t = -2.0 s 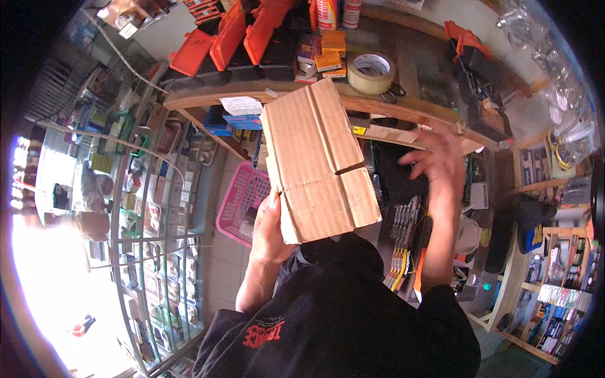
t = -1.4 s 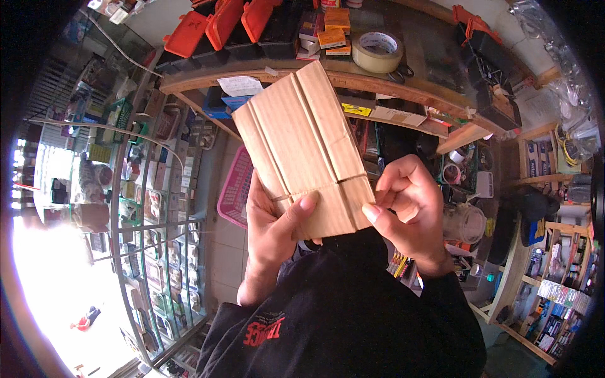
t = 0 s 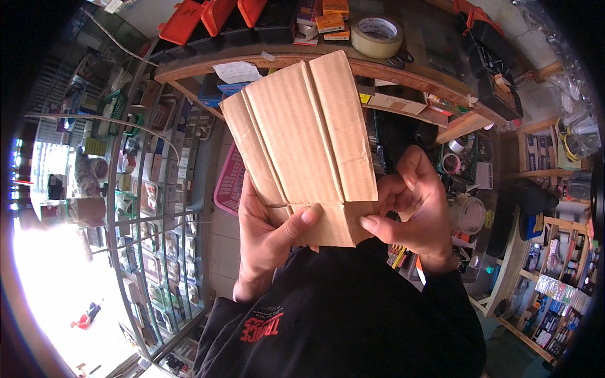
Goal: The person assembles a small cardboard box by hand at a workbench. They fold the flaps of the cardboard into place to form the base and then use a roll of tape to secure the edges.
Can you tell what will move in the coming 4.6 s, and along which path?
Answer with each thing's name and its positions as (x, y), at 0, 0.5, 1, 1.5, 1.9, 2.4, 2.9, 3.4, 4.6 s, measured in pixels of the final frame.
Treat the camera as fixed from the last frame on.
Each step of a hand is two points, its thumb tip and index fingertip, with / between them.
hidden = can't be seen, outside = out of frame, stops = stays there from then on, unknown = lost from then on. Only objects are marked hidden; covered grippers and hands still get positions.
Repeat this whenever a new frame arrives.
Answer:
small brown cardboard box: (304, 151) (288, 158) (261, 163) (254, 183) (247, 175) (258, 198) (248, 171) (292, 206) (293, 278)
left hand: (318, 209)/(278, 148) (315, 220)/(314, 168) (309, 213)/(281, 171) (313, 211)/(291, 184) (305, 202)/(281, 175) (309, 213)/(287, 182) (294, 199)/(276, 167) (249, 196)/(212, 162) (287, 255)/(294, 273)
right hand: (367, 222)/(400, 179) (363, 220)/(380, 181) (357, 193)/(368, 180) (353, 180)/(361, 173) (347, 180)/(360, 168) (343, 183)/(354, 174) (343, 180)/(356, 151) (335, 198)/(340, 194) (326, 261)/(310, 250)

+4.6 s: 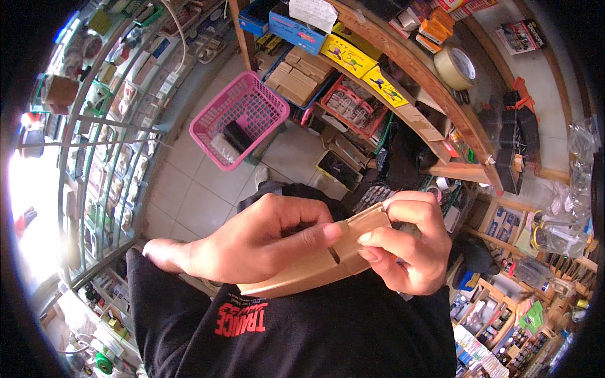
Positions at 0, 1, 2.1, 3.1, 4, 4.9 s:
small brown cardboard box: (326, 260) (327, 257) (315, 241) (340, 213) (405, 129) (357, 153)
left hand: (338, 232)/(322, 253) (346, 226)/(333, 250) (345, 196)/(335, 220) (346, 164)/(339, 182) (375, 88)/(387, 92) (380, 100)/(391, 117)
right hand: (364, 250)/(368, 235) (378, 242)/(384, 226) (374, 228)/(389, 207) (406, 179)/(405, 170) (487, 161)/(486, 161) (393, 219)/(387, 207)

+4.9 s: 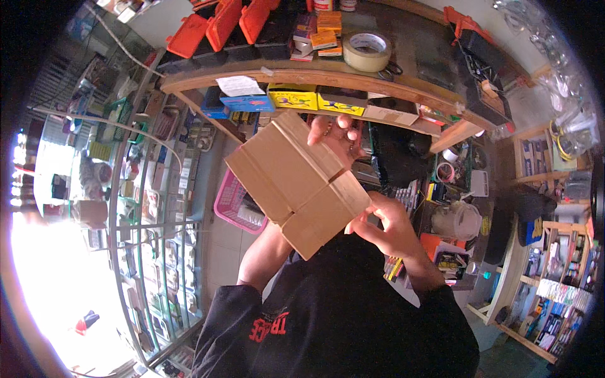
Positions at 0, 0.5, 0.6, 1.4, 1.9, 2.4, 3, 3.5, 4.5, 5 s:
small brown cardboard box: (295, 184) (320, 160) (315, 155) (307, 161) (303, 153) (304, 147) (313, 139) (306, 133) (295, 140) (293, 136)
left hand: (293, 136)/(307, 143) (291, 179)/(315, 150) (317, 179)/(314, 152) (316, 193)/(308, 161) (316, 182)/(306, 158) (320, 167)/(312, 150) (321, 154)/(308, 131) (314, 150)/(295, 124) (305, 159)/(281, 132) (313, 154)/(299, 140)
right hand: (356, 221)/(352, 213) (376, 192)/(379, 196) (375, 192)/(379, 195) (380, 194)/(395, 172) (369, 187)/(374, 171) (362, 163)/(366, 157) (465, 113)/(463, 111) (464, 110)/(471, 114) (342, 205)/(372, 175) (344, 196)/(355, 171)

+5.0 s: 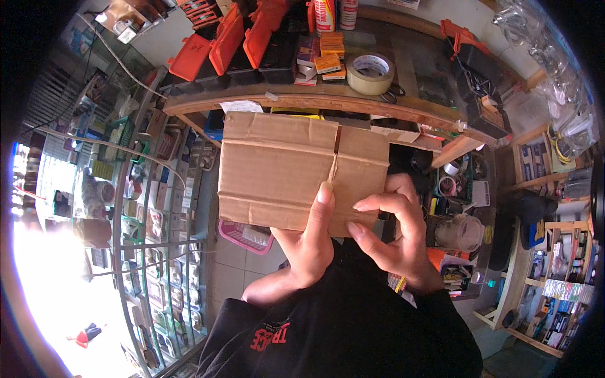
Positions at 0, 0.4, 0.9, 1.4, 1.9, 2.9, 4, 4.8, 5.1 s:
small brown cardboard box: (302, 173) (306, 167) (311, 163) (317, 166) (312, 169) (357, 160) (291, 174) (363, 158) (350, 169)
left hand: (323, 191)/(308, 175) (328, 185)/(314, 172) (346, 185)/(336, 172) (350, 187)/(341, 171) (347, 193)/(335, 174) (361, 182)/(351, 149) (288, 186)/(295, 171) (377, 176)/(353, 155) (364, 183)/(340, 169)
right hand: (353, 229)/(364, 206) (364, 224)/(365, 207) (369, 195)/(381, 191) (378, 211)/(382, 191) (370, 232)/(377, 205) (466, 158)/(463, 153) (455, 128)/(458, 127) (458, 144)/(473, 127) (446, 143)/(459, 123)

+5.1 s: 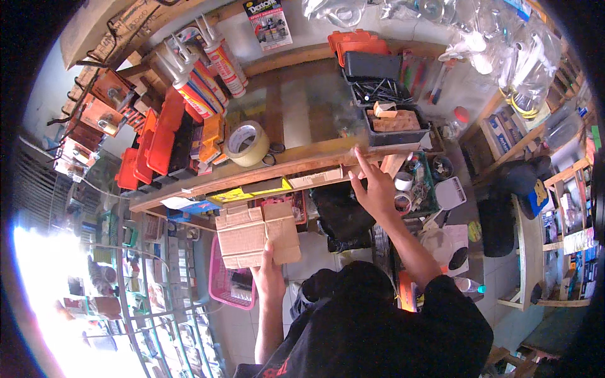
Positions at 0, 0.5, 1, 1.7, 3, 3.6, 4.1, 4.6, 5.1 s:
small brown cardboard box: (258, 235) (265, 234) (327, 224) (344, 241) (355, 245) (348, 214) (386, 234) (348, 244) (269, 229)
left hand: (268, 246)/(254, 235) (278, 246)/(266, 236) (282, 245)/(284, 223) (343, 269)/(311, 235) (345, 274)/(325, 239) (319, 231)/(306, 205) (358, 243)/(342, 214) (348, 247)/(343, 220) (290, 225)/(299, 211)
right hand: (355, 174)/(359, 148) (361, 181)/(358, 182) (356, 220)/(350, 197) (367, 232)/(359, 211) (372, 271)/(367, 237) (416, 219)/(430, 204) (395, 212)/(410, 192) (379, 229)/(390, 194) (290, 256)/(341, 196)

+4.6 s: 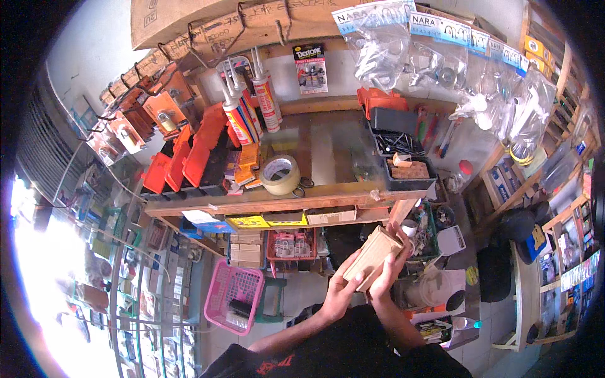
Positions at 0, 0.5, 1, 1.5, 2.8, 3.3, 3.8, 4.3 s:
small brown cardboard box: (374, 257) (311, 240) (293, 257) (248, 273) (293, 157) (282, 158) (249, 168) (249, 168)
roll of clear packing tape: (280, 175) (280, 175) (280, 175) (280, 175) (280, 175) (280, 175) (286, 171) (260, 209)
left hand: (362, 274)/(358, 252) (313, 250)/(319, 240) (306, 268)/(312, 255) (272, 282)/(283, 262) (242, 280)/(247, 276) (252, 277)/(257, 274) (260, 278)/(266, 273) (229, 264)/(217, 228)
right hand: (392, 256)/(402, 229) (309, 278)/(362, 227) (304, 283)/(351, 252) (292, 283)/(303, 258) (330, 174)/(343, 157) (332, 182)/(341, 149) (294, 191)/(294, 177) (267, 250)/(281, 230)

